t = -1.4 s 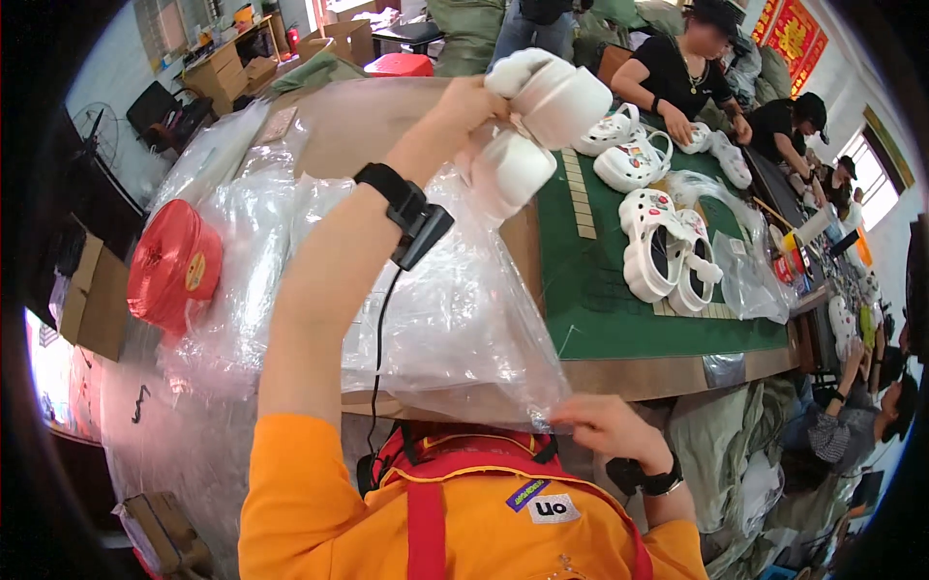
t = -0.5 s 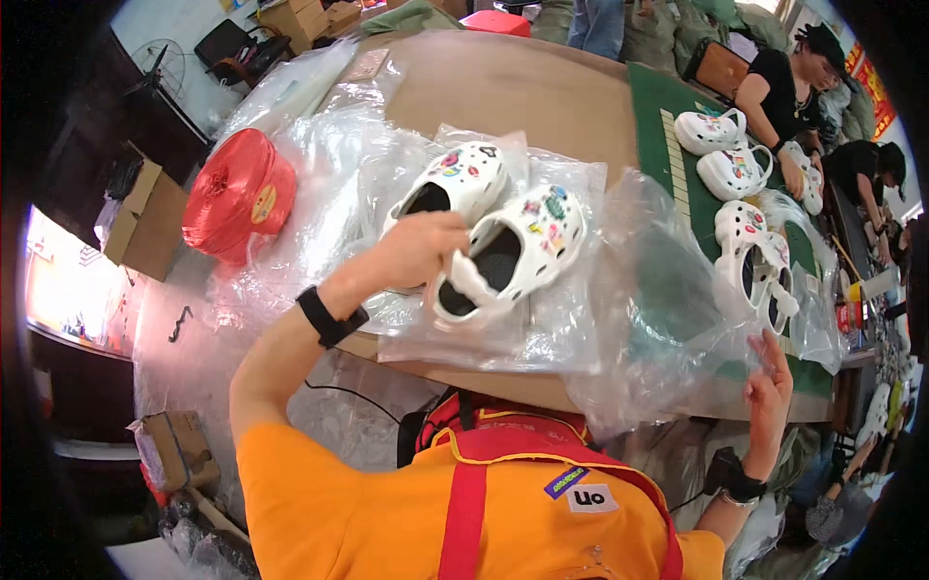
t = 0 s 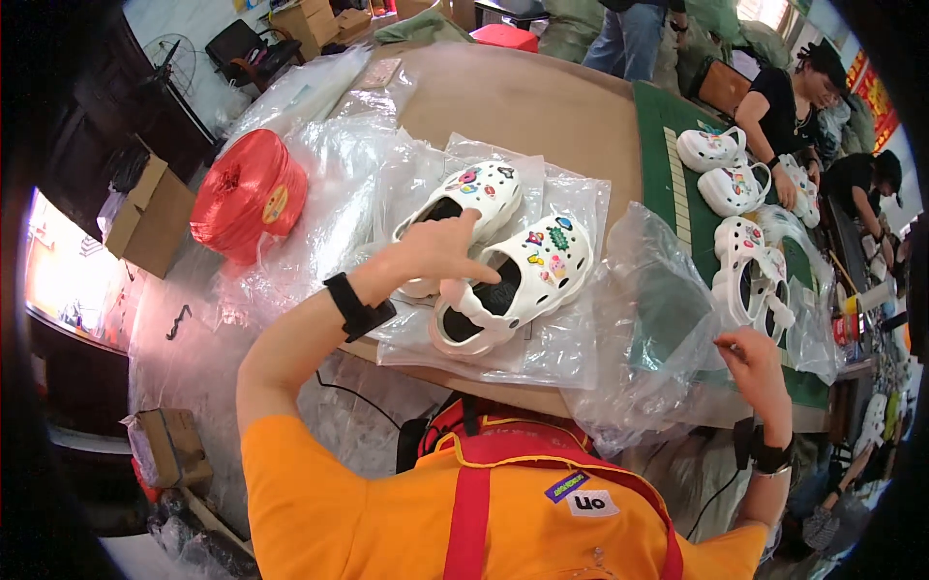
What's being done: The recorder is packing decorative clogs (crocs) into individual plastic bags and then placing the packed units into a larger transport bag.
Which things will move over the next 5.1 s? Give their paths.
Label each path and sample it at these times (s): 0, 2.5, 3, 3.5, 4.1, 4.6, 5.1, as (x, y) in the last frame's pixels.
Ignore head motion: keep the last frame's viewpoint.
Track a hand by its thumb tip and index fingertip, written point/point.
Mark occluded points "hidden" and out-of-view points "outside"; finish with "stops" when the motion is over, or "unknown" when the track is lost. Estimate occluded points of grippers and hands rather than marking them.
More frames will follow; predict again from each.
pair of white clogs with charms: (491, 249) hidden hidden (390, 205) (497, 289) (498, 249) (515, 288)
clear plastic bag: (653, 331) (624, 358) (631, 200) (563, 193) (653, 134) (675, 185) (690, 204)
clear plastic bag with printed label: hidden (598, 365) (613, 291) (517, 268) (518, 278) stops
right hand: (725, 352)/(721, 338) (661, 232)/(645, 186) (640, 99)/(619, 89) (568, 194)/(568, 176) (758, 118)/(758, 92) (766, 199)/(753, 172) (764, 250)/(747, 230)

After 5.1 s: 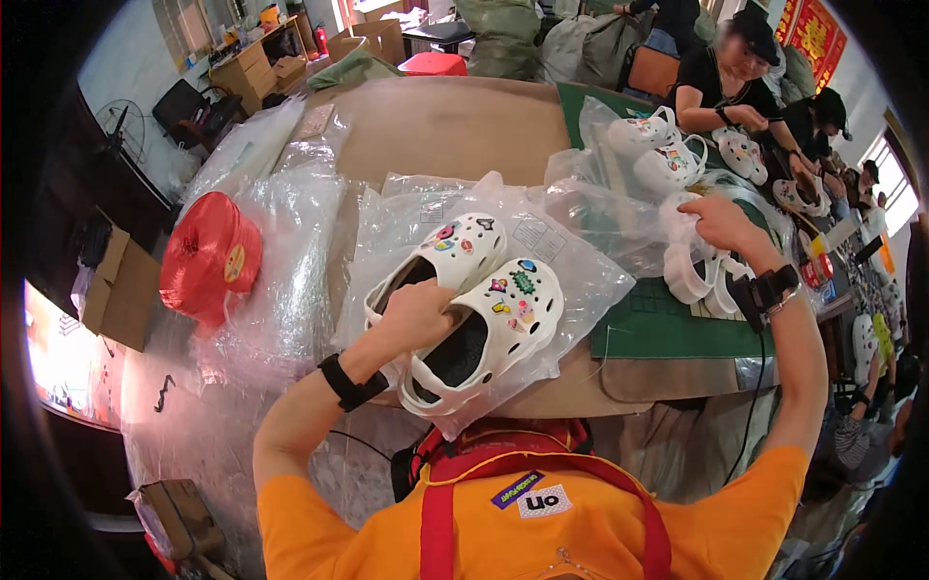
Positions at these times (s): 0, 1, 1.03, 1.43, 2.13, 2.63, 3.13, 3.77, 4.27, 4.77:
pair of white clogs with charms: (464, 304) (430, 299) (429, 299) (426, 299) (427, 301) (482, 313) (494, 304) (508, 294) (499, 278) (472, 279)
clear plastic bag: (617, 188) (590, 198) (583, 207) (579, 220) (579, 220) (538, 168) (554, 185) (495, 239) (496, 267) (471, 280)
left hand: (453, 316)/(451, 302) (427, 310)/(417, 303) (427, 309)/(417, 303) (425, 310)/(412, 303) (424, 304)/(414, 298) (409, 331)/(434, 303) (463, 319)/(476, 294) (491, 346)/(492, 325) (483, 305)/(476, 287) (468, 276)/(454, 277)
right hand: (706, 214)/(685, 200) (662, 263)/(672, 221) (655, 278)/(664, 233) (625, 288)/(615, 242) (590, 167)/(584, 137) (570, 175)/(569, 166) (563, 247)/(561, 238) (455, 378)/(442, 367) (409, 412)/(396, 397) (524, 385)/(530, 349)

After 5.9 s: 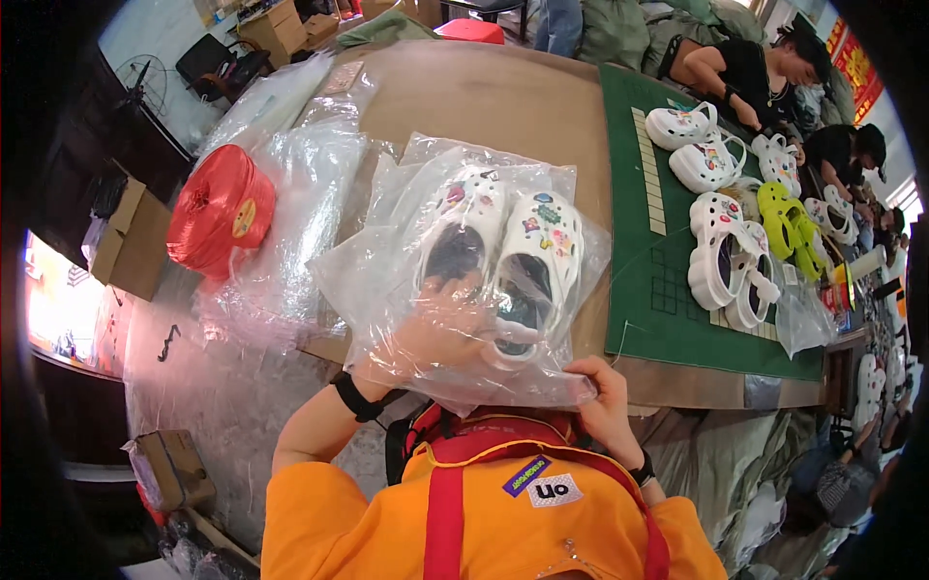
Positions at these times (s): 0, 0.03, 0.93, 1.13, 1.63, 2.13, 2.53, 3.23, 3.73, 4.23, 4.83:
pair of white clogs with charms: (498, 261) (497, 261) (501, 253) (511, 255) (507, 252) (502, 255) (502, 246) (562, 240) (560, 226) (553, 262) (548, 181)
clear plastic bag: (493, 278) (491, 279) (501, 283) (509, 283) (501, 287) (482, 297) (493, 272) (557, 216) (576, 202) (559, 246) (540, 163)
left hand: (499, 353)/(506, 322) (496, 353)/(502, 322) (490, 344)/(490, 309) (499, 336)/(516, 309) (476, 320)/(511, 298) (391, 375)/(388, 354) (392, 285)/(386, 260) (365, 127)/(401, 94) (491, 226)/(498, 187) (548, 214)/(568, 166) (512, 50)/(511, 48)
right hand: (569, 384)/(566, 369) (566, 387)/(562, 372) (621, 385)/(621, 370) (609, 401)/(609, 377) (610, 400)/(611, 375) (585, 375)/(616, 322) (592, 319)/(575, 285) (719, 159)/(682, 150) (702, 149)/(675, 151) (598, 199)/(592, 174) (641, 297)/(677, 274)

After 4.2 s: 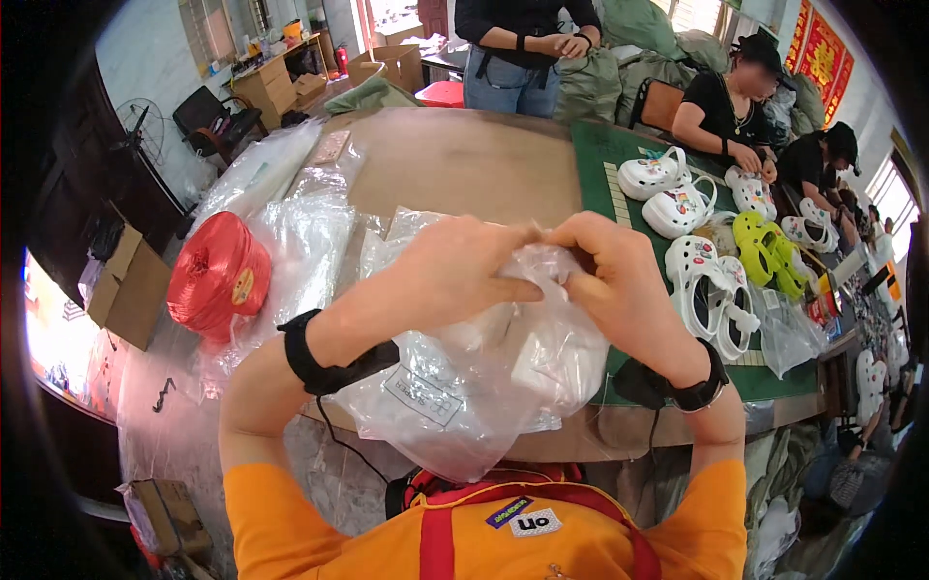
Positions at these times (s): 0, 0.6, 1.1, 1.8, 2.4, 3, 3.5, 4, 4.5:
pair of white clogs with charms: (530, 326) (523, 250) (512, 122) (494, 174) (494, 174) (494, 174) (491, 175) (497, 178) (503, 176)
clear plastic bag: (534, 312) (514, 234) (508, 122) (494, 174) (494, 174) (494, 174) (491, 175) (493, 176) (500, 176)
clear plastic bag with printed label: (443, 389) (443, 389) (443, 389) (443, 389) (463, 344) (516, 346) stops
left hand: (518, 288)/(535, 241) (479, 139)/(480, 134) (472, 91)/(470, 87) (498, 248)/(510, 211) (457, 381)/(475, 346) (505, 388)/(535, 355) (515, 219)/(514, 173) (508, 208)/(517, 162) (511, 177)/(505, 160)
right hand: (560, 272)/(553, 250) (607, 353)/(635, 330) (528, 420)/(521, 389) (522, 429)/(526, 391) (537, 413)/(531, 400) (538, 403)/(538, 392) (580, 430)/(597, 403) (578, 420)/(596, 396) (579, 419)/(599, 394)

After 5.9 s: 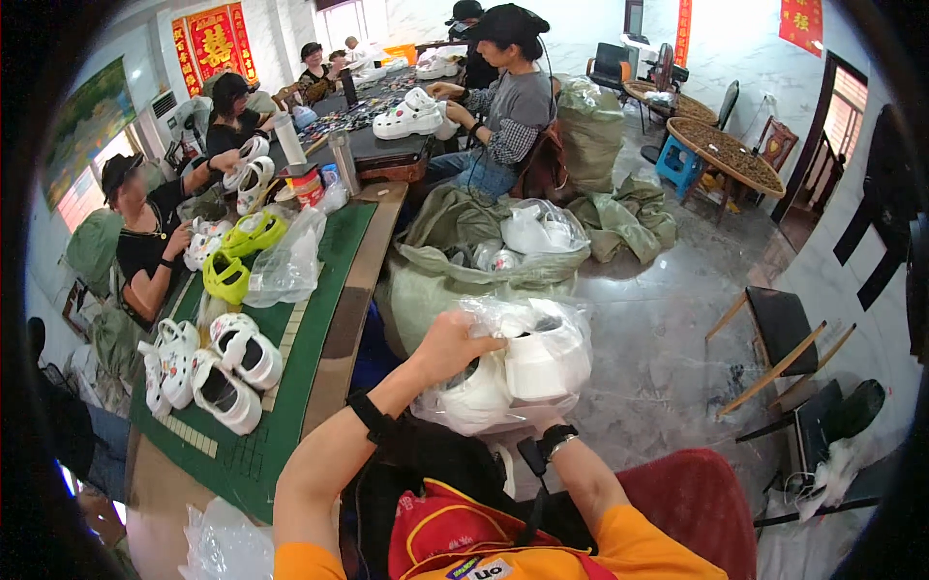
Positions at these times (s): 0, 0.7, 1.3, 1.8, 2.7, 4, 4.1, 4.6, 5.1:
pair of white clogs with charms: (508, 365) (447, 218) (481, 248) (486, 266) (486, 266) hidden hidden hidden hidden
clear plastic bag: (508, 362) (441, 215) (481, 248) (486, 266) (486, 266) hidden hidden hidden hidden
large filled green woven sack: (472, 261) (483, 305) (460, 250) (485, 262) (520, 294) stops
left hand: (503, 338)/(496, 331) (420, 223)/(420, 212) (479, 270)/(484, 260) (472, 331)/(494, 311) (572, 294)/(578, 293) (609, 196)/(603, 200) (610, 191)/(603, 194) (605, 218)/(581, 225) (656, 216)/(661, 222)
right hand: (524, 374)/(525, 364) (513, 293)/(516, 270) (538, 339)/(542, 334) (543, 317)/(540, 314) (695, 438)/(690, 440) (718, 220)/(715, 225) (715, 222)/(714, 225) (661, 224)/(656, 210) (665, 222)/(662, 226)

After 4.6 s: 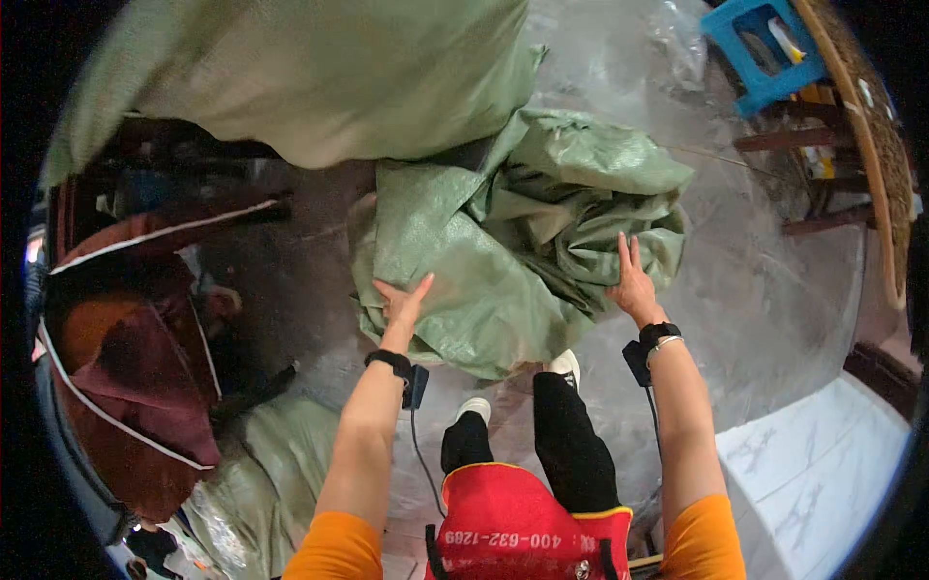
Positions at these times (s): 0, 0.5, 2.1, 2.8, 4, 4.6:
empty green woven sack: (520, 244) (525, 277) outside outside outside outside
left hand: (432, 279)/(376, 284) (539, 389)/(559, 387) outside outside outside outside
right hand: (613, 292)/(626, 235) (551, 420)/(549, 406) unknown

